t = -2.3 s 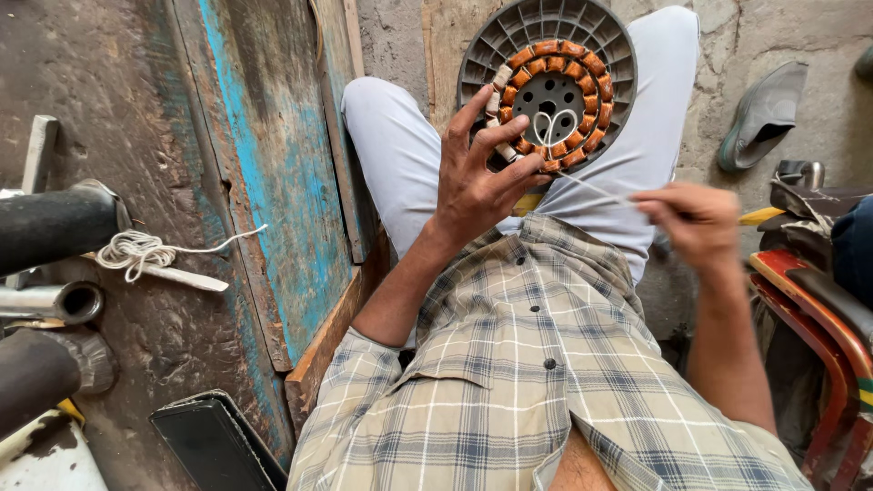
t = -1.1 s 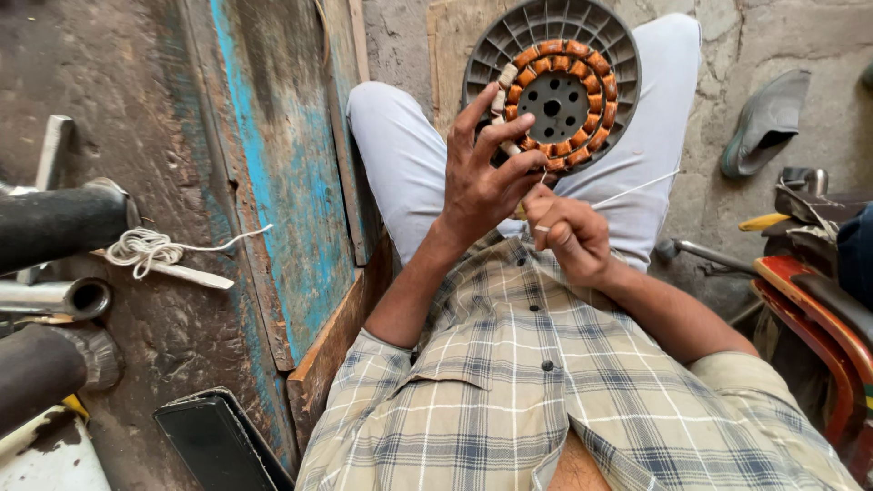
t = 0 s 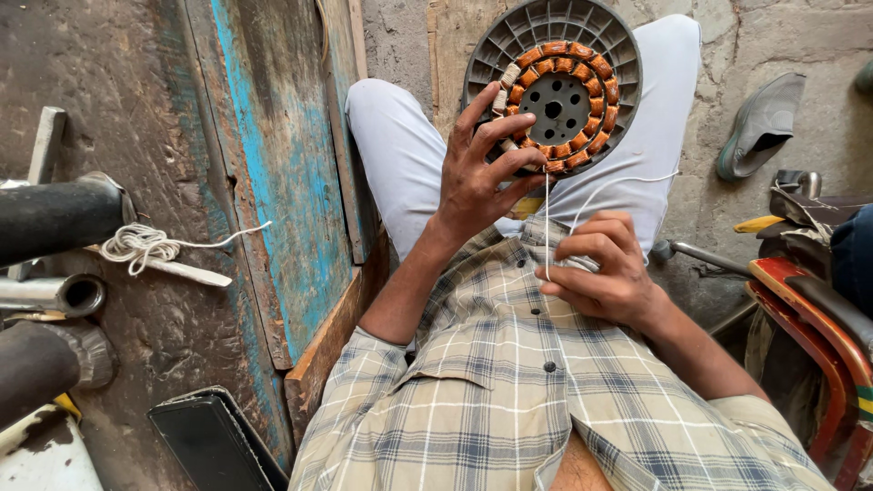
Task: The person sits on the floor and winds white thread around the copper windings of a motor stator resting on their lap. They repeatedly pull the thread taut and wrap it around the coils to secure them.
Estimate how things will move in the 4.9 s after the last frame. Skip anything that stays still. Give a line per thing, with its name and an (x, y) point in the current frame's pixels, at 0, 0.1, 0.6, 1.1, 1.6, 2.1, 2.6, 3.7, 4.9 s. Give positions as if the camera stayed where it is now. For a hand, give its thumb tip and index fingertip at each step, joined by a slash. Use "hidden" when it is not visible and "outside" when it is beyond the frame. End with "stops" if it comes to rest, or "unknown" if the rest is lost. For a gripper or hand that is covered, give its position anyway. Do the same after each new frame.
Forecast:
white thread: (547, 245) (545, 253) (617, 244) (587, 233) (549, 198) (504, 142) (513, 177) (533, 158) (497, 129)
left hand: (549, 179)/(539, 162) (547, 177)/(537, 158) (557, 256)/(561, 239) (558, 254)/(559, 242) (491, 194)/(478, 168) (340, 143)/(348, 132) (418, 163)/(436, 173) (466, 167)/(473, 172) (332, 119)/(354, 124)
right hand: (531, 287)/(541, 269) (534, 304)/(542, 282) (673, 251)/(659, 246) (609, 240)/(616, 228) (596, 191)/(609, 181) (650, 143)/(663, 132) (575, 187)/(583, 173) (606, 154)/(614, 148) (617, 127)/(627, 115)

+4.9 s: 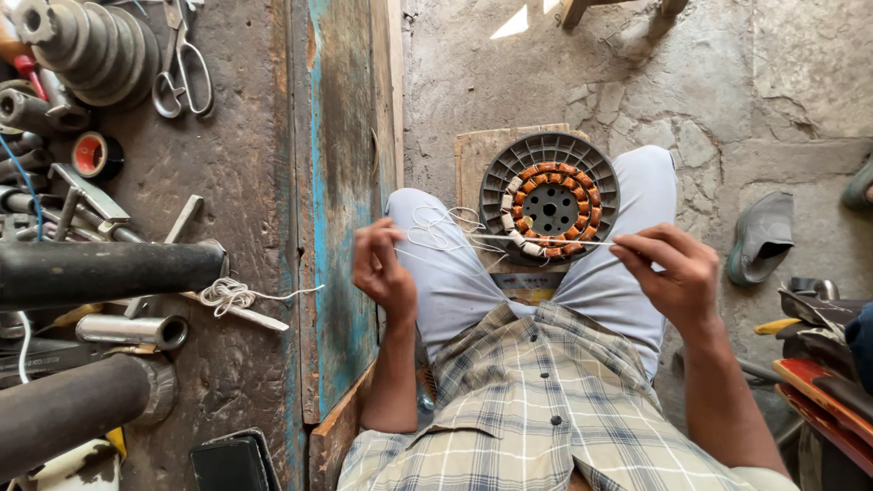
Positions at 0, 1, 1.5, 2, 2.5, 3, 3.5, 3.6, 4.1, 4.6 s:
white thread: (511, 239) (525, 254) (540, 284) (581, 299) (600, 288) (604, 295) (573, 296) (577, 295) (587, 266) (556, 279)
left hand: (380, 226)/(397, 230) (461, 245)/(461, 250) (545, 299)/(545, 281) (552, 349)/(559, 333) (564, 329)/(562, 314) (566, 327)/(576, 314) (561, 319)/(573, 302) (562, 325)/(574, 311) (555, 293)/(556, 271) (548, 292)/(555, 280)
right hand: (613, 242)/(620, 233) (586, 269)/(592, 261) (560, 290)/(562, 275) (611, 249)/(612, 241) (672, 244)/(658, 237) (692, 272)/(672, 265) (586, 279)/(552, 280) (583, 271)/(568, 264) (606, 264)/(625, 215) (564, 283)/(564, 265)

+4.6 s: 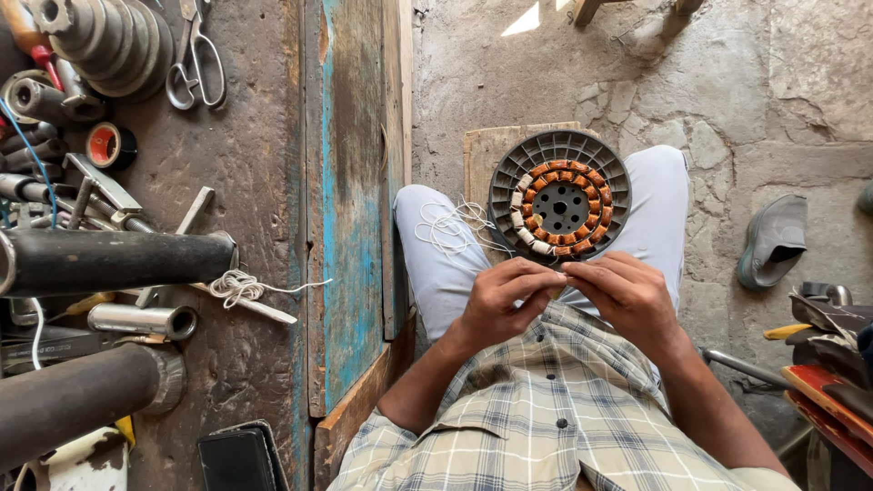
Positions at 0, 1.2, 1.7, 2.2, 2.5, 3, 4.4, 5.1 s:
white thread: (563, 278) (579, 255) (575, 243) (583, 238) (542, 286) (538, 277) (671, 247) (599, 253)
left hand: (555, 291)/(562, 278) (546, 274)/(546, 262) (552, 274)/(551, 254) (565, 281)/(566, 270) (558, 292)/(557, 274) (549, 327)/(569, 310) (541, 285)/(548, 283) (542, 281)/(547, 281)
right hand: (571, 282)/(572, 264) (610, 259)/(623, 266) (589, 227)/(597, 229) (575, 238)/(580, 228) (532, 336)/(538, 320) (633, 332)/(625, 327) unknown

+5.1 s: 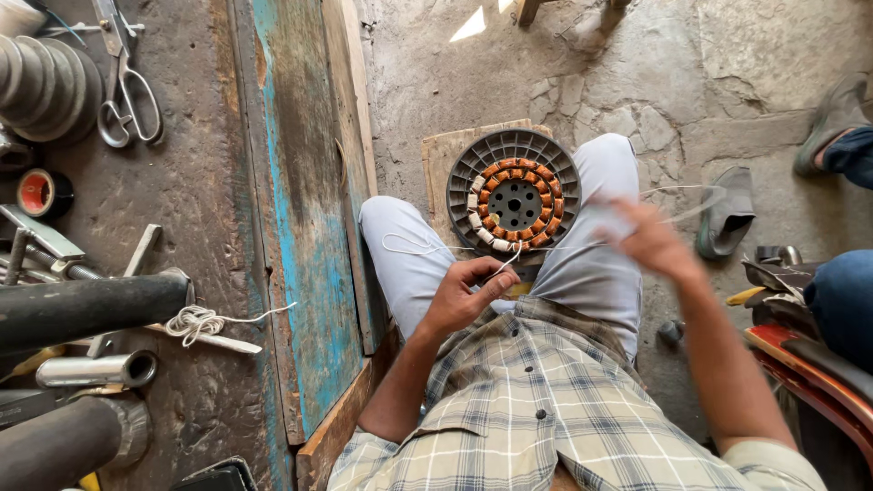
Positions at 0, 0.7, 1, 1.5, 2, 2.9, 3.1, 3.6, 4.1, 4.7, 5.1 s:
white thread: (559, 248) (544, 250) (630, 231) (661, 214) (520, 260) (533, 254) (529, 262) (491, 239) (481, 210) (492, 222) (494, 221)
left hand: (508, 282)/(514, 281) (509, 284)/(516, 281) (511, 278)/(518, 278) (510, 283)/(517, 283) (506, 278)/(519, 283) (526, 260)/(516, 238) (524, 261)/(512, 244) (525, 260)/(505, 229) (535, 263)/(518, 253) (532, 262)/(525, 260) (531, 261)/(522, 251)
right hand: (611, 216)/(620, 190) (618, 241)/(602, 237) (739, 173)/(758, 155) (824, 164)/(833, 150) (520, 293)/(513, 279) (564, 266)/(559, 262) (555, 274)/(554, 273) (497, 261)/(495, 261) (502, 201)/(511, 196) (505, 194)/(515, 192) (505, 190)/(517, 189)

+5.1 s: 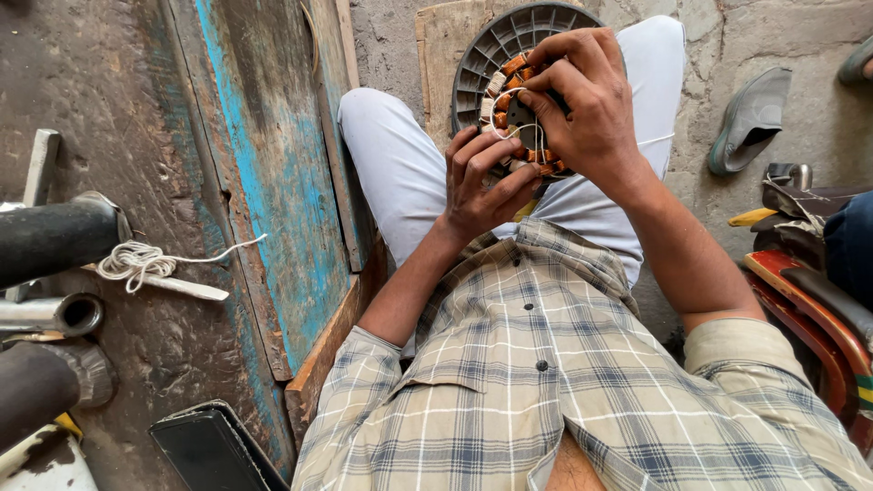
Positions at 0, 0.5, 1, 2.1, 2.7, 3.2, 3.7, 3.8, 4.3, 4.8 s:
white thread: (505, 130) (543, 142) (685, 117) (578, 206) (552, 216) (530, 222) (664, 219) (655, 204) (545, 206) (516, 178)
left hand: (541, 179)/(535, 168) (537, 176)/(535, 167) (535, 175)/(534, 166) (531, 181)/(531, 179) (533, 177)/(531, 172) (524, 174)/(528, 163) (535, 235)/(534, 227) (526, 228)/(523, 217) (473, 184)/(468, 184) (426, 176)/(443, 186)
right hand: (523, 89)/(539, 88) (593, 172)/(600, 145) (694, 125)/(719, 92) (614, 217)/(577, 235) (567, 231)/(552, 247) (518, 285)/(515, 260) (842, 246)/(765, 238) (805, 229)/(741, 212) (616, 227)/(619, 215) (581, 185)/(586, 173)

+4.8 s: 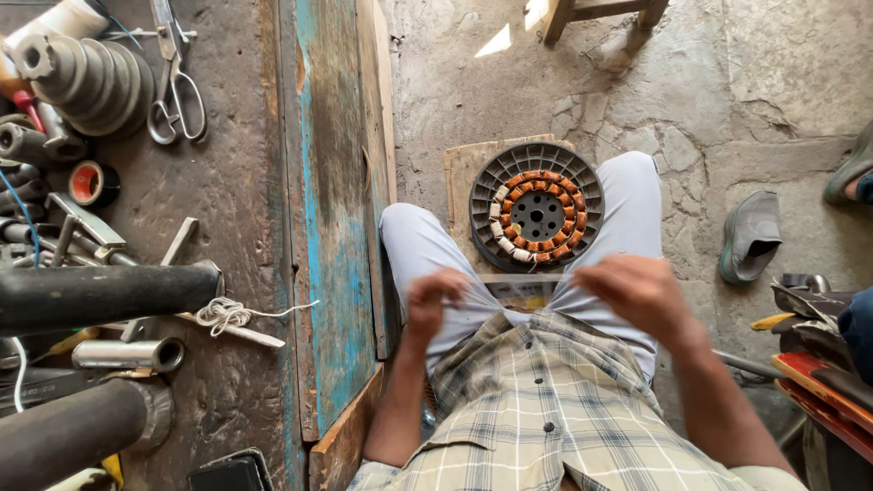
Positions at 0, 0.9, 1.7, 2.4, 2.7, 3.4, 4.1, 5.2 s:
white thread: (525, 280) (522, 241) (513, 287) (515, 277) (522, 249) (527, 286) (518, 276) (520, 266)
left hand: (450, 277)/(464, 286) (449, 261)/(428, 230) (515, 302)/(513, 286) (471, 278)/(478, 277) (465, 266)/(442, 232) (523, 306)/(520, 279) (480, 279)/(487, 272) (523, 299)/(523, 271)
right hand: (581, 285)/(584, 275) (587, 267)/(592, 258) (531, 303)/(532, 286) (560, 285)/(563, 273) (575, 284)/(580, 271) (543, 301)/(546, 288) (555, 290)/(559, 277) (602, 260)/(599, 245)

